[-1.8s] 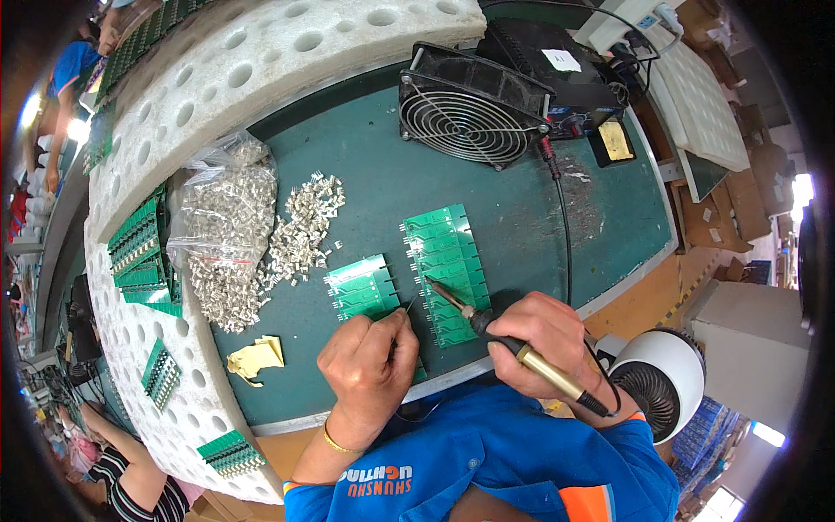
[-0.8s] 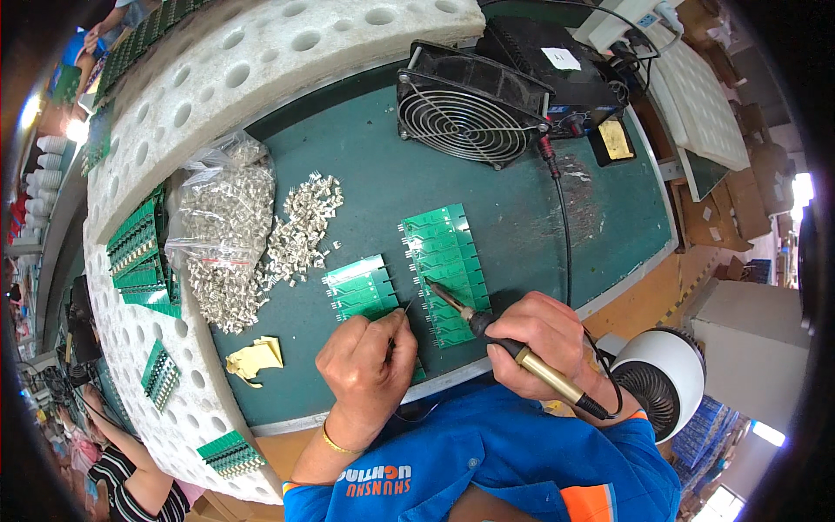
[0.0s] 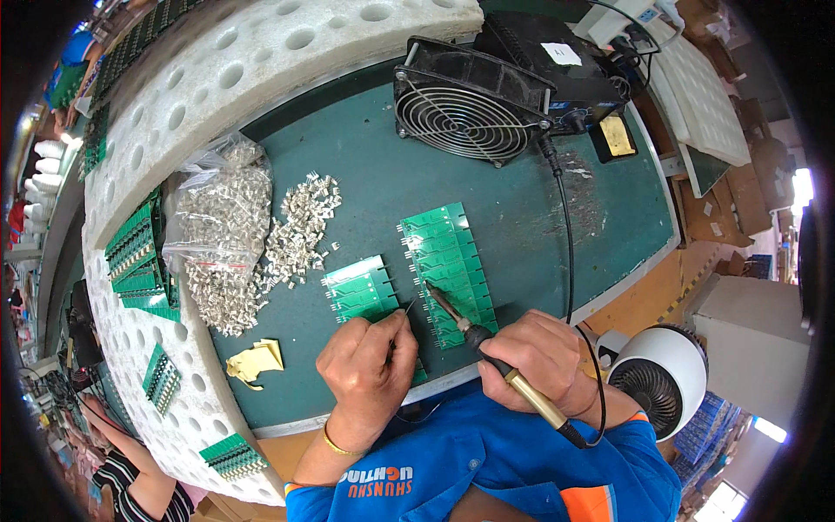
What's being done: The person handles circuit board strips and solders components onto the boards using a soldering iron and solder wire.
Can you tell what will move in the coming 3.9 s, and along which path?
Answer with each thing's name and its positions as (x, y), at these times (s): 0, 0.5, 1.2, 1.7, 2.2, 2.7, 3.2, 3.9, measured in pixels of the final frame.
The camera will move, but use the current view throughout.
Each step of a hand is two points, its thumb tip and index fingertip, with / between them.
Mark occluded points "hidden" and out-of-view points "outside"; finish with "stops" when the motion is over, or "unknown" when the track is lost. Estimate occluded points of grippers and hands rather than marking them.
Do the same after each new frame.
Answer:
soldering iron with gold handle: (502, 367) (500, 371) (497, 371) (519, 370) (519, 359) stops
right hand: (481, 360)/(488, 344) (480, 363)/(487, 348) (478, 364)/(484, 349) (497, 365)/(507, 351) (496, 356)/(502, 340) stops

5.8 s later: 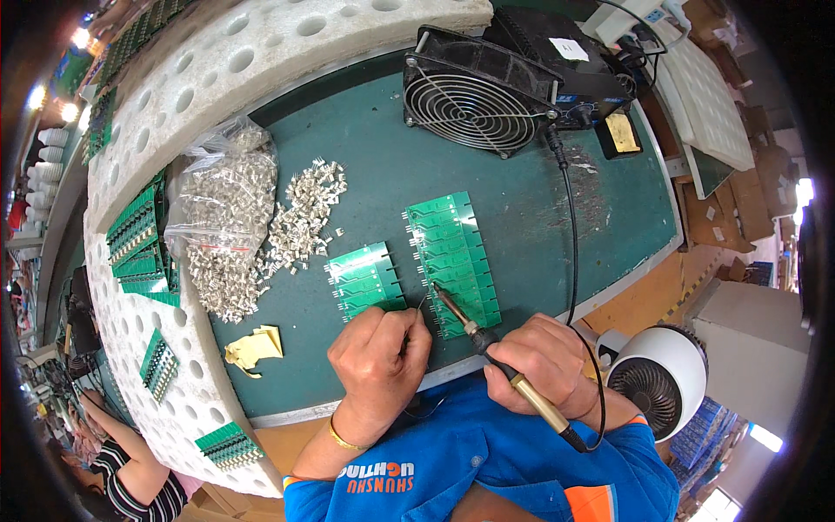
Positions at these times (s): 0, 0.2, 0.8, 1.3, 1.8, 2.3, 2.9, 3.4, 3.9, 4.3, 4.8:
soldering iron with gold handle: (506, 368) (503, 372) (511, 371) (518, 333) (512, 327) (507, 322) (505, 323) (532, 349) stops
thin solder wire: (420, 305) (420, 305) (409, 309) (320, 368) (327, 373) (323, 372) (327, 368) (397, 334) (417, 319) stops
left hand: (413, 316)/(412, 321) (413, 315)/(413, 320) (401, 320)/(400, 326) (321, 378)/(319, 380) (321, 383)/(318, 383) (320, 383)/(315, 380) (321, 378)/(316, 379) (390, 344)/(386, 345) (410, 329)/(409, 332) stops
right hand: (486, 363)/(495, 348) (484, 364)/(493, 350) (491, 363)/(500, 350) (496, 345)/(511, 325) (490, 343)/(506, 321) (484, 343)/(500, 319) (481, 340)/(496, 317) (507, 367)/(523, 335) (507, 345)/(522, 330) (503, 340)/(516, 332) (500, 341)/(513, 332)

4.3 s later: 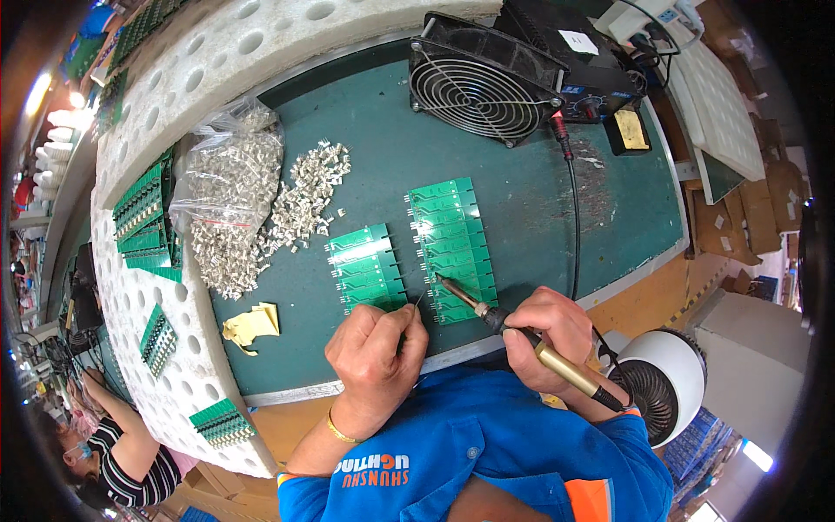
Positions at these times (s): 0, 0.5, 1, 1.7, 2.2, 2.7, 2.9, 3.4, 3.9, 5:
soldering iron with gold handle: (528, 338) (526, 338) (526, 338) (520, 345) (513, 355) (507, 364) (507, 364) (514, 353) (513, 356) (506, 366)
right hand: (500, 330)/(513, 322) (497, 330)/(511, 322) (500, 329)/(511, 321) (495, 335)/(507, 324) (488, 351)/(502, 338) (475, 371)/(495, 348) (476, 373)/(495, 347) (484, 352)/(501, 333) (485, 353)/(500, 335) (478, 376)/(493, 345)

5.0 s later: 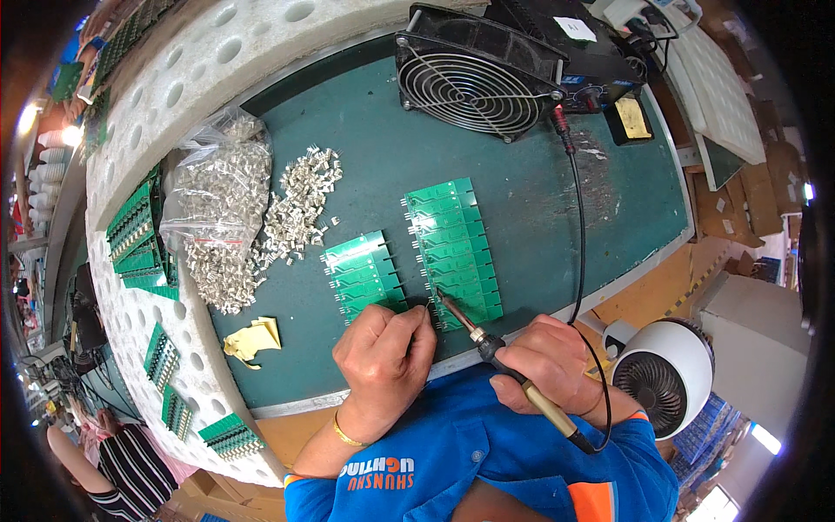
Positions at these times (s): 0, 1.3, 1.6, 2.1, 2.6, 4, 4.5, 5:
soldering iron with gold handle: (513, 371) (518, 360) (518, 360) (535, 351) (544, 338) (537, 275) (520, 264) (600, 268)
thin solder wire: (427, 304) (393, 335) (381, 346) (362, 364) (347, 380) (340, 356) (337, 355) (336, 336)
left hand: (420, 317)/(419, 312) (387, 342)/(382, 340) unknown
right hand: (485, 381)/(499, 350) (490, 357)/(506, 342) (490, 358)/(503, 341) (512, 357)/(528, 336) (526, 357)/(539, 328) (517, 282)/(530, 256) (496, 271)/(508, 245) (577, 260)/(585, 242)

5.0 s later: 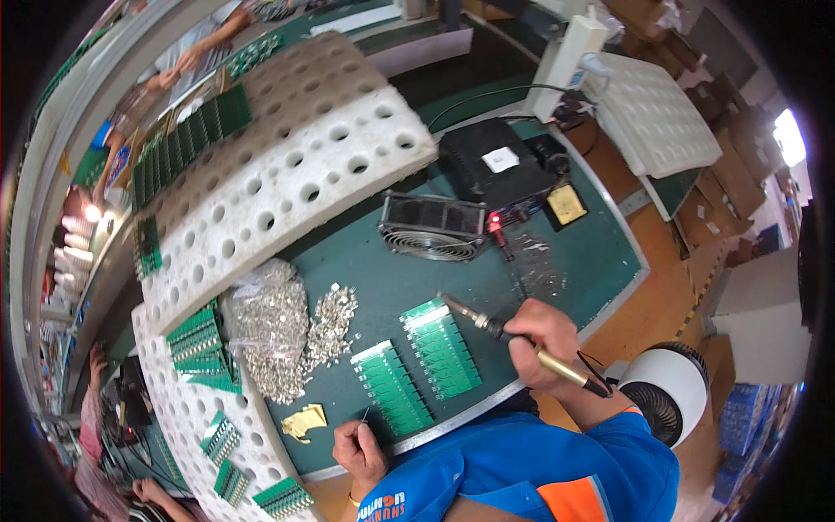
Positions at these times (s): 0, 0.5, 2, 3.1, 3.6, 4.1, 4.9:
soldering iron with gold handle: (523, 343) (603, 201) (470, 361) (465, 367) stops
thin solder wire: (364, 418) (380, 404) (373, 352) hidden (393, 329) stops
left hand: (362, 424)/(363, 427) (379, 411)/(376, 411) (383, 349)/(375, 334) unknown
right hand: (506, 342)/(510, 330) (582, 172)/(586, 160) (448, 365)/(453, 344) (443, 375)/(449, 352) stops

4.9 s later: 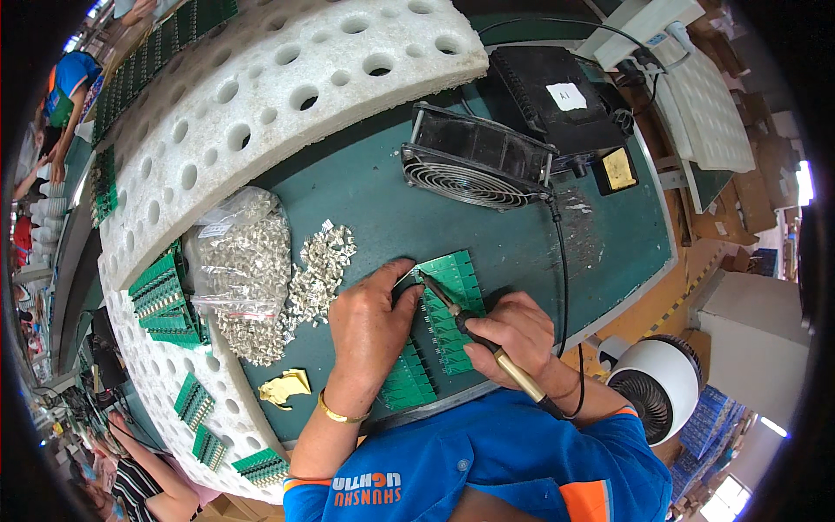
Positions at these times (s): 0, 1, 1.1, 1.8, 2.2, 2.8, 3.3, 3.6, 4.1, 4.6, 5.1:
soldering iron with gold handle: (489, 343) (507, 344) (507, 344) (516, 332) (513, 332) (512, 332) (508, 333) (510, 331) (518, 334) (541, 375) (530, 345)
thin solder wire: (401, 278) (400, 280) (400, 280) (344, 321) (335, 332) (337, 349) (328, 352) (339, 360) (368, 369) (404, 378) (406, 371)
right hand: (462, 346)/(473, 323) (480, 335)/(487, 324) (481, 334)/(488, 323) (502, 337)/(507, 318) (498, 343)/(502, 319) (497, 342)/(503, 320) (493, 334)/(500, 319) (493, 323)/(500, 312) (498, 325)/(507, 314) (528, 371)/(535, 357) (509, 340)/(514, 328)

